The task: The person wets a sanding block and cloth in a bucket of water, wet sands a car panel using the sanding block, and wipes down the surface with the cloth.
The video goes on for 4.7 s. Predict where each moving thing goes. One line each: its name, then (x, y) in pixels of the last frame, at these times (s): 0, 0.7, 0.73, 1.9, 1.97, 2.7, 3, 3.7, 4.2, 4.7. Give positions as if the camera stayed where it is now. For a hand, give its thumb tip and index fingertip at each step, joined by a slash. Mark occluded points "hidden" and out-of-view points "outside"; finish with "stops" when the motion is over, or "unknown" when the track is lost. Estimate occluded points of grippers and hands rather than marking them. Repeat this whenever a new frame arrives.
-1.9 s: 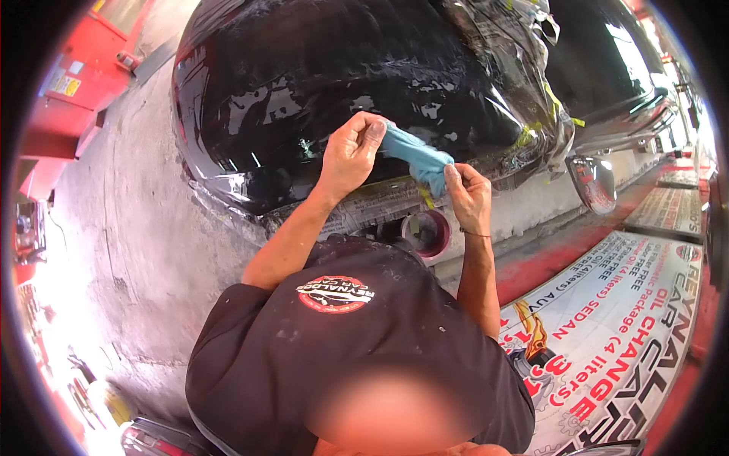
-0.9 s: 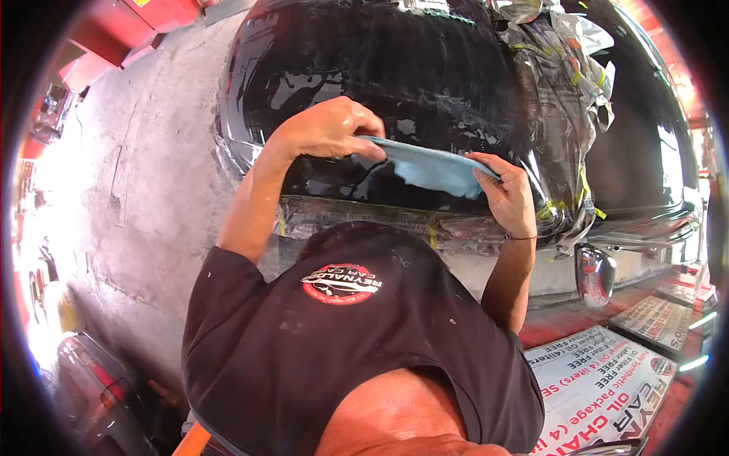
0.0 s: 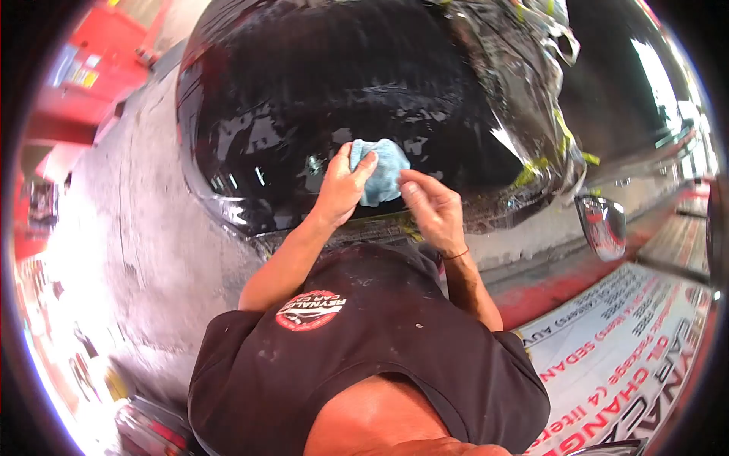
light blue cloth: (380, 170) (486, 174) (485, 174) (393, 6) outside outside (241, 23) (182, 92) (188, 115) (282, 21)
left hand: (374, 152)/(375, 147) (333, 150)/(325, 138) (316, 148)/(305, 137) (254, 155)/(234, 144) (252, 160)/(233, 149) (235, 162)/(209, 167) (236, 165)/(211, 169) (235, 168)/(222, 167) (236, 168)/(219, 168) (232, 167)/(214, 166)
right hand: (407, 187)/(399, 177) (482, 162)/(509, 159) (483, 163)/(510, 159) outside outside outside (223, 29)/(231, 15) (174, 102)/(179, 98) (177, 125)/(175, 120) (268, 19)/(273, 7)

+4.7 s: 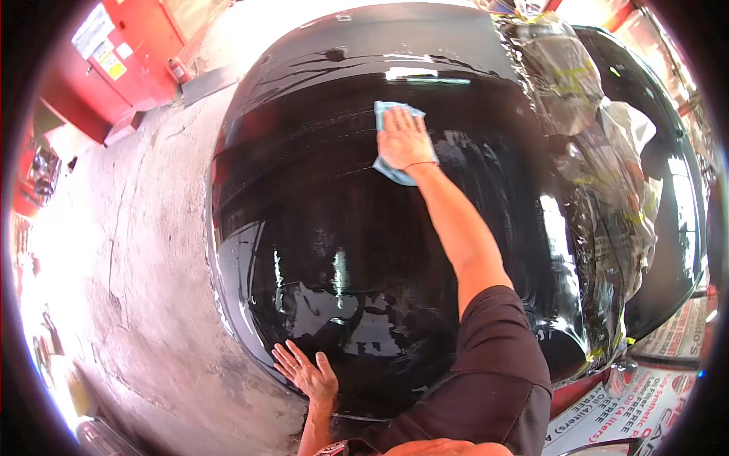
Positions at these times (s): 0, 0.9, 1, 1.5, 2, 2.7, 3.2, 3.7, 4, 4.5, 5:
light blue cloth: (400, 142) (546, 233) (494, 198) (228, 227) (254, 282) (567, 324) (441, 319) (239, 316) (268, 361) (516, 365) (567, 374)
left hand: (318, 354)/(287, 342) (318, 352)/(285, 340) (319, 352)/(284, 341) (322, 354)/(286, 341) (314, 354)/(285, 343) (307, 357)/(275, 347) (301, 363)/(270, 356) (259, 397)/(249, 388) (250, 453)/(245, 451) (311, 433)/(313, 435) (331, 443)/(326, 441)
right hand: (383, 132)/(390, 111) (537, 212)/(555, 203) (477, 179)/(497, 163) (210, 236)/(208, 211) (239, 294)/(231, 267) (568, 305)/(582, 293) (416, 314)/(439, 282) (222, 326)/(217, 302) (261, 375)/(249, 358) (505, 366)/(519, 343) (559, 374)/(574, 357)

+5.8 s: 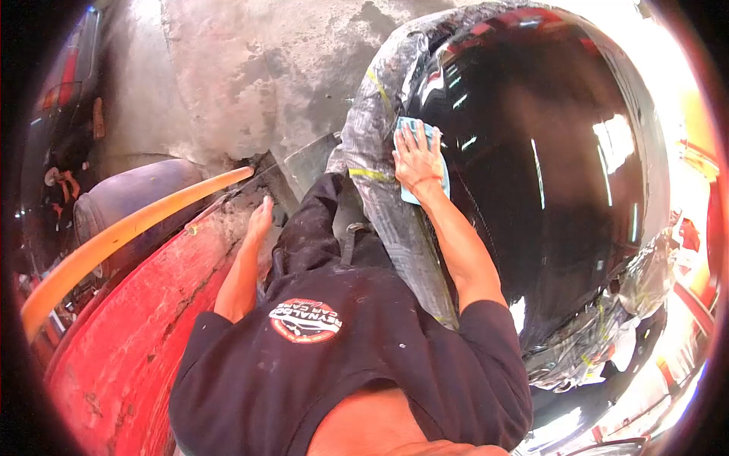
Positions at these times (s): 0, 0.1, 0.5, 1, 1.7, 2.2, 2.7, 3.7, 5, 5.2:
light blue cloth: (421, 160) (418, 137) (446, 79) (479, 269) (436, 263) (343, 136) (245, 23) (238, 182) (421, 198) (443, 205)
left hand: (267, 198)/(270, 204) (252, 202)/(256, 209) (284, 169)/(274, 158) (474, 280)/(487, 265) (443, 268)/(446, 268) (372, 410)/(311, 395) (225, 36)/(231, 31) (248, 193)/(230, 193) (410, 214)/(429, 182) (418, 201)/(441, 170)
right hand: (396, 154)/(399, 133) (394, 128)/(398, 108) (445, 62)/(450, 69) (491, 283)/(485, 270) (470, 329)/(503, 318) (320, 304)/(301, 344) (243, 32)/(257, 26) (263, 180)/(228, 170) (429, 210)/(433, 180) (467, 230)/(465, 202)

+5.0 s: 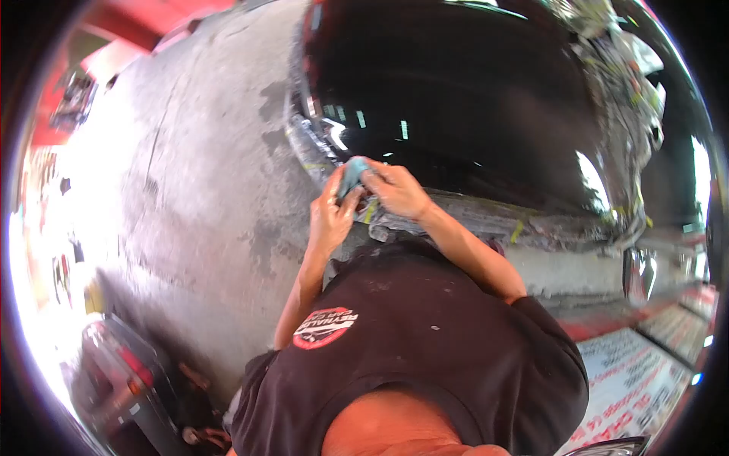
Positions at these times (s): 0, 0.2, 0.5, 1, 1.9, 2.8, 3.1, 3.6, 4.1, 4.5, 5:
light blue cloth: (354, 176) (356, 164) (353, 165) (385, 175) (386, 208) (529, 162) (514, 161) (597, 203) (549, 197) (530, 176) (513, 137)
left hand: (357, 188)/(345, 166) (342, 177)/(335, 155) (302, 175)/(306, 201) (370, 190)/(371, 173) (364, 203)/(379, 193) (522, 129)/(518, 115) (447, 117)/(422, 106) (444, 123)/(412, 108) (448, 125)/(416, 111) (539, 201)/(535, 174) (523, 148)/(521, 116)
right hand: (362, 174)/(353, 163) (379, 154)/(366, 148) (394, 119)/(383, 134) (370, 113)/(359, 132) (411, 208)/(404, 204) (537, 183)/(551, 171) (499, 155)/(505, 136) (600, 192)/(610, 188) (528, 199)/(543, 182) (557, 186)/(562, 176) (620, 202)/(629, 202)

